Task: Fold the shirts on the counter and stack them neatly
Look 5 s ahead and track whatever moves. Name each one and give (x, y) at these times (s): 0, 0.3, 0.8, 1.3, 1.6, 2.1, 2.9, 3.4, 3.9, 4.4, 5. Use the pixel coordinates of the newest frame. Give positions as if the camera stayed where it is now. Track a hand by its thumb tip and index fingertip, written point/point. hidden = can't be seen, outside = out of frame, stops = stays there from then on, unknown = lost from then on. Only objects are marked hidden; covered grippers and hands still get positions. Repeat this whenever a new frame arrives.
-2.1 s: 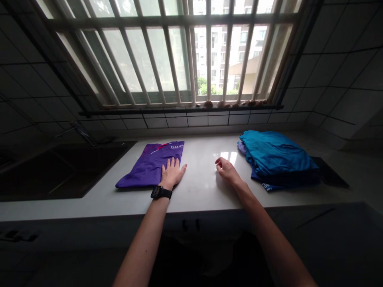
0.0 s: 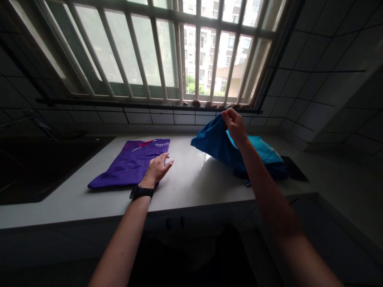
bright blue T-shirt with chest logos: (220, 143) (199, 168) (201, 172) (203, 173) (202, 170) (200, 172) (200, 171) (198, 169) (200, 172) (201, 174) (202, 170)
left hand: (171, 161)/(170, 155) (179, 168)/(177, 161) (177, 170)/(175, 167) (186, 147)/(183, 144) (189, 154)/(186, 155) (189, 157)/(188, 147) (183, 158)/(181, 158) (165, 151)/(161, 145) (173, 143)/(170, 151) (189, 169)/(188, 156) (183, 152)/(184, 150)
right hand: (219, 111)/(225, 120) (196, 137)/(201, 144) (197, 147)/(199, 152) (186, 151)/(186, 158) (195, 147)/(193, 151) (194, 148)/(190, 150) (201, 152)/(199, 149) (212, 141)/(212, 145) (209, 151)/(211, 142) (191, 161)/(191, 160) (204, 140)/(204, 148)

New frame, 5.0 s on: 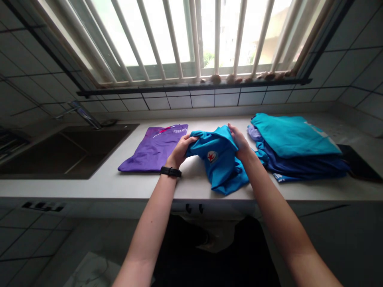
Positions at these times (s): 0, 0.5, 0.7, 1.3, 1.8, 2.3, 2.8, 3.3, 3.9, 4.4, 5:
bright blue T-shirt with chest logos: (221, 159) (221, 164) (221, 163) (216, 156) (218, 161) (221, 157) (225, 150) (222, 153) (216, 104) (208, 147) (208, 156)
left hand: (200, 138)/(201, 136) (205, 149)/(207, 137) (206, 155)/(207, 145) (183, 130)/(178, 130) (208, 150)/(203, 145) (208, 153)/(205, 147) (182, 128)/(177, 131) (200, 142)/(189, 136) (117, 38)/(112, 68) (170, 118)/(166, 125) (175, 137)/(176, 138)
right hand: (225, 123)/(224, 133) (212, 137)/(211, 141) (223, 127)/(217, 131) (227, 122)/(225, 124) (239, 121)/(240, 116) (222, 132)/(221, 133) (248, 113)/(236, 117) (236, 128)/(237, 120) (276, 49)/(296, 73) (239, 101)/(250, 117) (238, 127)/(240, 127)

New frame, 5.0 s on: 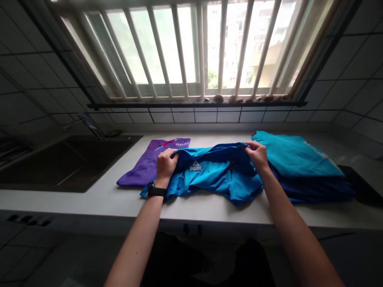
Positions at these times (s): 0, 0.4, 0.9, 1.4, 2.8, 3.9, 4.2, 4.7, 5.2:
bright blue T-shirt with chest logos: (209, 171) (210, 173) (211, 166) (211, 169) (212, 163) (215, 158) (215, 157) (215, 167) (214, 166)
left hand: (178, 152)/(179, 152) (176, 149)/(178, 149) (191, 145)/(185, 125) (190, 156)/(191, 156) (195, 173)/(192, 167) (191, 161)/(192, 159) (178, 141)/(176, 141) (168, 147)/(169, 147) (192, 179)/(194, 180)
right hand: (241, 144)/(242, 144) (243, 147)/(246, 150) (235, 153)/(239, 135) (233, 161)/(233, 163) (224, 180)/(218, 179) (234, 158)/(231, 156) (257, 145)/(249, 145) (261, 147)/(258, 149) (239, 199)/(234, 194)

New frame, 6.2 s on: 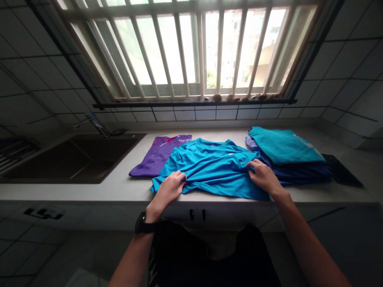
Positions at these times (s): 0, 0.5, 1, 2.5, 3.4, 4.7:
bright blue T-shirt with chest logos: (212, 170) (215, 178) (218, 187) (223, 182) (216, 183) (214, 180)
left hand: (186, 182)/(187, 185) (192, 176)/(194, 171) (200, 166)/(202, 145) (191, 165)/(187, 157) (170, 140)/(168, 141) (186, 153)/(187, 145)
right hand: (249, 171)/(244, 169) (234, 153)/(237, 151) (231, 167)/(228, 166) (260, 140)/(272, 140) (245, 139)/(251, 144) (225, 150)/(221, 145)

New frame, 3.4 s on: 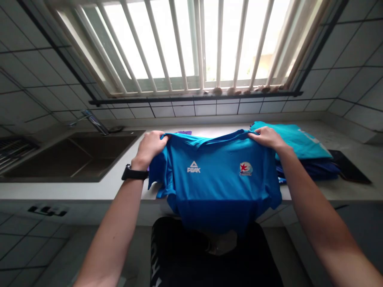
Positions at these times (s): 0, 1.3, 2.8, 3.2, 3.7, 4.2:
left hand: (168, 137)/(166, 138) (186, 150)/(187, 141) (190, 152)/(189, 146) stops
right hand: (247, 134)/(253, 140) (225, 146)/(221, 141) (266, 158)/(262, 153) (247, 172)/(247, 164) (266, 151)/(272, 150) (263, 162)/(255, 144)

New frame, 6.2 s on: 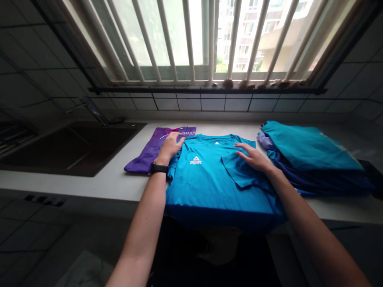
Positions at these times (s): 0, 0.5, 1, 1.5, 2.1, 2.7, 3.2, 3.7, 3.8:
right hand: (236, 154)/(231, 148) (239, 155)/(235, 150) (239, 155)/(235, 151) (240, 155)/(235, 151) (235, 163)/(232, 164) (237, 160)/(231, 161) (234, 160)/(229, 159) (233, 161)/(231, 163) (233, 161)/(230, 163)

